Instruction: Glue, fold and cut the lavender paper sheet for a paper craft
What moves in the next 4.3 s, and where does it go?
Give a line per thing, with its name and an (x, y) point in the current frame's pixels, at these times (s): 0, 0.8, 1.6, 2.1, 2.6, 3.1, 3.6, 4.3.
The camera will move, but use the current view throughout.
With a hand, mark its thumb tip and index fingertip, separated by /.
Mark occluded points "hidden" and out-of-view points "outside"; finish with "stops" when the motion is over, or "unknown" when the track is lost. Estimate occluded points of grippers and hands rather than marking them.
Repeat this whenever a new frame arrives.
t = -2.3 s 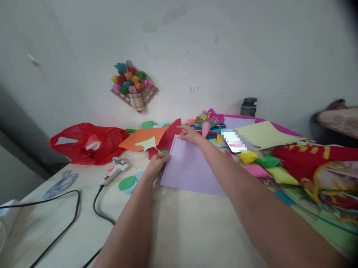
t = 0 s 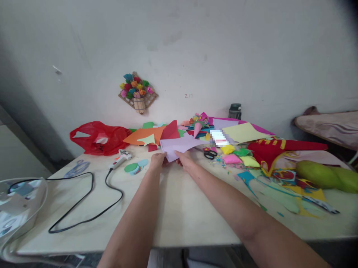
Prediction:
lavender paper sheet: (179, 145) (182, 144) (184, 146) (184, 147) (180, 149) (194, 135) (191, 131) (181, 139)
left hand: (168, 150)/(166, 154) (175, 154)/(170, 159) (165, 152)/(164, 156) (172, 151)/(172, 156) (159, 145)/(163, 151) (160, 149)/(161, 149) unknown
right hand: (175, 151)/(176, 153) (176, 150)/(176, 153) (181, 151)/(182, 150) (183, 152)/(183, 150) (184, 148)/(184, 148) (198, 140)/(198, 136) (194, 140)/(194, 135) (183, 150)/(182, 145)

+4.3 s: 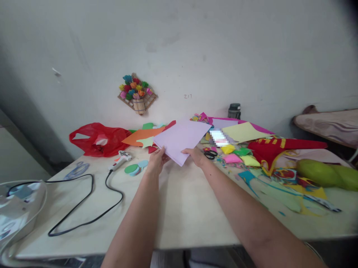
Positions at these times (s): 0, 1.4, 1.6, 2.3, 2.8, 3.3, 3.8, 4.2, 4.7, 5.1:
lavender paper sheet: (181, 139) (164, 141) (163, 141) (164, 141) (164, 142) (166, 142) stops
black-handled scissors: (209, 154) (209, 154) (209, 154) (200, 149) (201, 149) (189, 158) (182, 161) (179, 160) stops
left hand: (165, 146)/(166, 149) (160, 153)/(159, 153) (159, 152)/(158, 151) (161, 153)/(160, 151) (160, 154)/(159, 151) (159, 152)/(159, 149) (160, 150)/(161, 149) stops
right hand: (183, 150)/(182, 145) (175, 151)/(174, 154) (176, 153)/(177, 158) (206, 153)/(206, 150) (208, 151)/(206, 149) (188, 159)/(191, 161) (181, 161)/(183, 165) (176, 159)/(178, 165) stops

